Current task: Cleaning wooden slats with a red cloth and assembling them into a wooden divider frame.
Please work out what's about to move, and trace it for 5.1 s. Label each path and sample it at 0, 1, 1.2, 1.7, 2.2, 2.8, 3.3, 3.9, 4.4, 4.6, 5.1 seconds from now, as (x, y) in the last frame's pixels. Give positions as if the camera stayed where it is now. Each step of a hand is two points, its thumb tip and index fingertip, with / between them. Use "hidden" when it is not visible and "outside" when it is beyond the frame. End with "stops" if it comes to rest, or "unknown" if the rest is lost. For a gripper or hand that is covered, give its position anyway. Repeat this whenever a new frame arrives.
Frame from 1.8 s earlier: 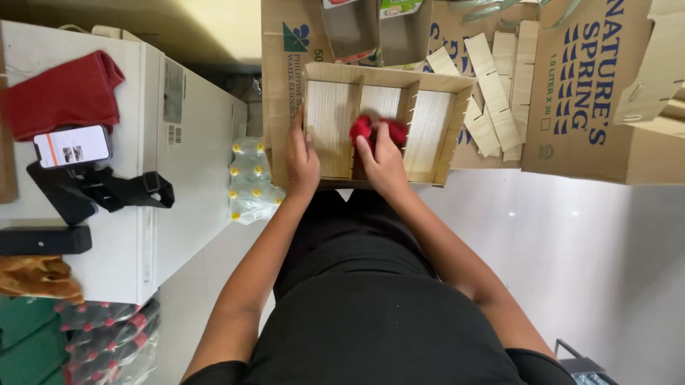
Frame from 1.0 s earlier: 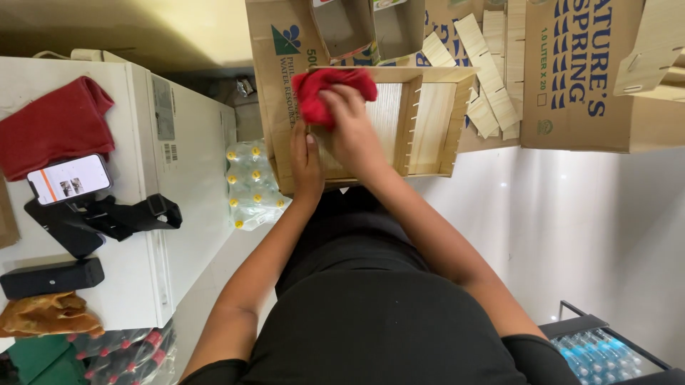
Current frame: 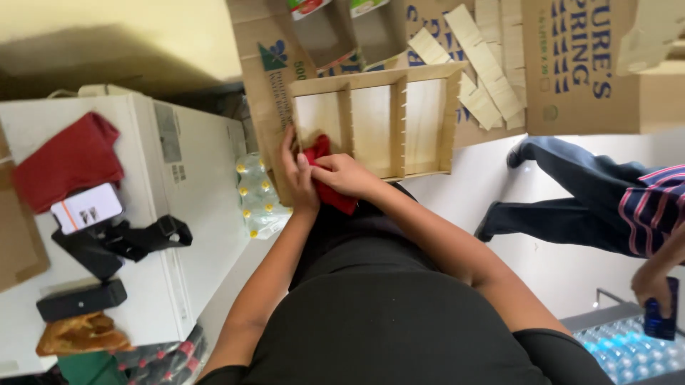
red cloth: (327, 180) (606, 84) (611, 83) outside (579, 40) (542, 74) (552, 33) (533, 81) outside (541, 7) (449, 15)
notched wooden slat: (458, 81) (458, 81) (465, 51) outside (610, 3) (638, 2) (485, 46) (502, 107) (540, 114) (534, 119) (483, 110)
left hand: (298, 156)/(291, 129) (510, 98)/(512, 68) (501, 98)/(507, 76) outside outside outside (468, 21)/(479, 15) (492, 61)/(493, 51) (500, 59)/(505, 21) (512, 53)/(501, 16) (444, 46)/(423, 15)
right hand: (312, 165)/(322, 172) (605, 93)/(615, 71) (611, 91)/(617, 67) (684, 91)/outside (559, 69)/(605, 15) (555, 32)/(522, 6) outside (525, 47)/(508, 5) (563, 11)/outside outside unknown

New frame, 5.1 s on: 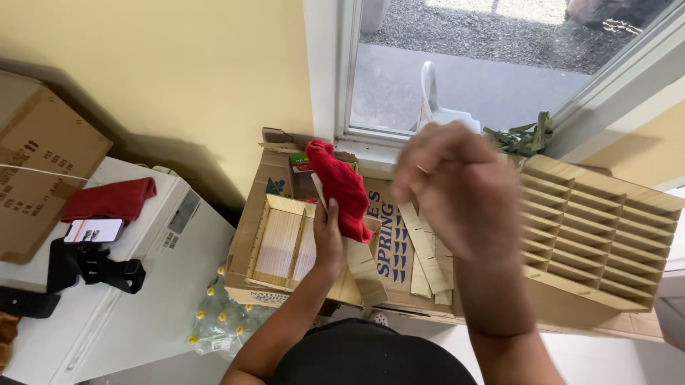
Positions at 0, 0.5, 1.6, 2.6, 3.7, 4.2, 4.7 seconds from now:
red cloth: (341, 190) (351, 193) (334, 170) (349, 258) (353, 281) (335, 289) (327, 286)
notched wooden slat: (355, 251) (363, 256) (364, 263) (326, 229) (336, 224) (331, 222) (327, 230)
left hand: (331, 201)/(333, 187) (341, 203)/(347, 192) (326, 193)/(338, 185) (299, 212)/(307, 207) (323, 222)/(318, 215) (331, 228)/(335, 222) (329, 233)/(341, 226)

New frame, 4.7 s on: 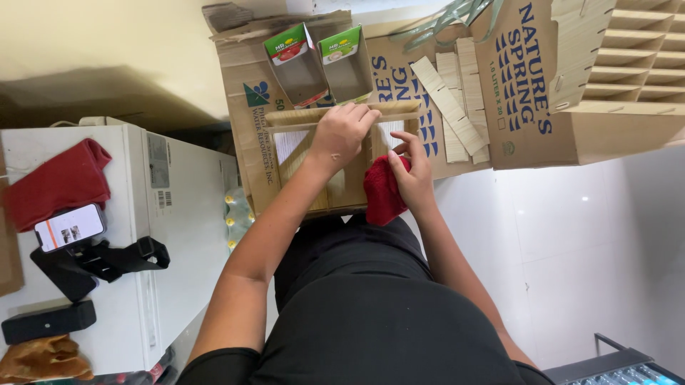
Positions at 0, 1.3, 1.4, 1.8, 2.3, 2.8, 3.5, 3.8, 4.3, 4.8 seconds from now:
red cloth: (383, 189) (538, 131) (549, 119) (554, 121) outside (454, 123) (395, 132) (385, 96) (346, 182) (347, 203)
notched wooden slat: (448, 106) (448, 106) (448, 106) (427, 101) (499, 104) (399, 99) (377, 171) (369, 165) (293, 129) (219, 165)
left hand: (361, 127)/(374, 114) (479, 139)/(486, 130) (482, 138)/(483, 126) (470, 138)/(468, 128) (512, 106)/(516, 100) (406, 93)/(409, 108) (359, 110)/(368, 125) (351, 113)/(356, 120) (258, 116)/(280, 126) (208, 135)/(231, 157)
right hand: (391, 154)/(394, 135) (568, 134)/(565, 128) (567, 140)/(579, 131) (557, 142)/(582, 136) outside (443, 154)/(470, 108) (383, 146)/(398, 117) (392, 65)/(395, 48) (340, 197)/(336, 157) (347, 222)/(340, 182)

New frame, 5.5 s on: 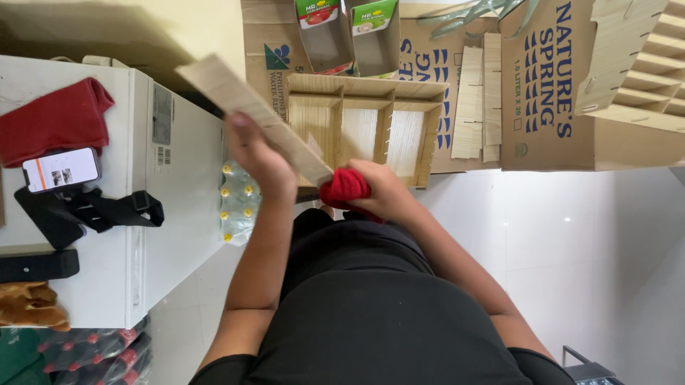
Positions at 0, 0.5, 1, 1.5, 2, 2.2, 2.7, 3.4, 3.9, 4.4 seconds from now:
red cloth: (346, 189) (390, 155) (418, 141) (483, 134) (483, 142) (420, 155) (399, 151) (393, 153) (463, 149) (568, 146)
notched wooden slat: (262, 123) (376, 123) (361, 147) (416, 143) (364, 107) (361, 111) (362, 114) (361, 115) (374, 116) (374, 116)
left hand: (246, 118)/(260, 103) (372, 143)/(365, 123) (350, 149)/(346, 139) (366, 163)/(372, 153) (323, 113)/(329, 107) (331, 113)/(333, 111) (326, 118)/(335, 106) (323, 126)/(340, 113) (408, 141)/(412, 127) (484, 144)/(475, 112)
right hand: (352, 199)/(346, 173) (386, 136)/(391, 114) (418, 113)/(422, 96) (513, 105)/(508, 100) (495, 118)/(514, 106) (410, 145)/(431, 104) (390, 152)/(408, 110) (387, 158)/(404, 113) (460, 148)/(478, 130) (551, 149)/(585, 141)

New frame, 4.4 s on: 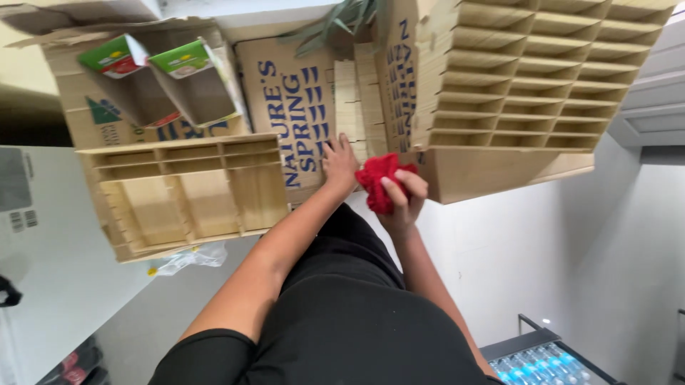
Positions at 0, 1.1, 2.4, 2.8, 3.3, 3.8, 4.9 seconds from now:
red cloth: (380, 182) (306, 117) (253, 178) (154, 236) (161, 278) (173, 286) (227, 232)
notched wooden slat: (349, 112) (291, 74) (196, 158) (148, 176) (109, 169) (100, 182) (189, 203)
left hand: (361, 162)/(345, 132) (292, 168)/(282, 121) (194, 269)/(150, 196) (98, 242)/(148, 180) (119, 219)/(127, 185) (99, 220)/(114, 191) (149, 212)/(157, 211)
right hand: (373, 183)/(387, 179) (300, 110)/(305, 96) (235, 180)/(251, 145) (173, 244)/(153, 221) (175, 280)/(143, 256) (174, 288)/(155, 255) (229, 237)/(221, 217)

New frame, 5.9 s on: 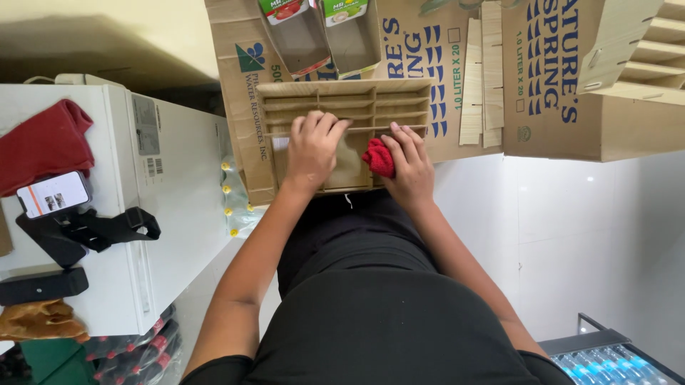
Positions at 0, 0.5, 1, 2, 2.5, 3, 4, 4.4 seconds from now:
red cloth: (379, 157) (381, 165) (444, 158) (562, 136) (553, 128) (555, 131) (527, 120) (627, 86)
notched wooden slat: (471, 82) (471, 82) (471, 82) (471, 82) (479, 77) (485, 72) (525, 46) (537, 90)
left hand: (334, 138)/(346, 124) (347, 144)/(368, 121) (426, 135)/(432, 121) (496, 120)/(487, 84) (490, 114)/(475, 98) (492, 127)/(476, 99) (552, 96)/(527, 69) (489, 172)/(506, 135)
right hand: (380, 169)/(384, 137) (385, 176)/(391, 146) (440, 157)/(447, 133) (548, 142)/(572, 130) (537, 135)/(562, 112) (542, 137)/(566, 113) (533, 114)/(519, 89) (658, 52)/(613, 12)

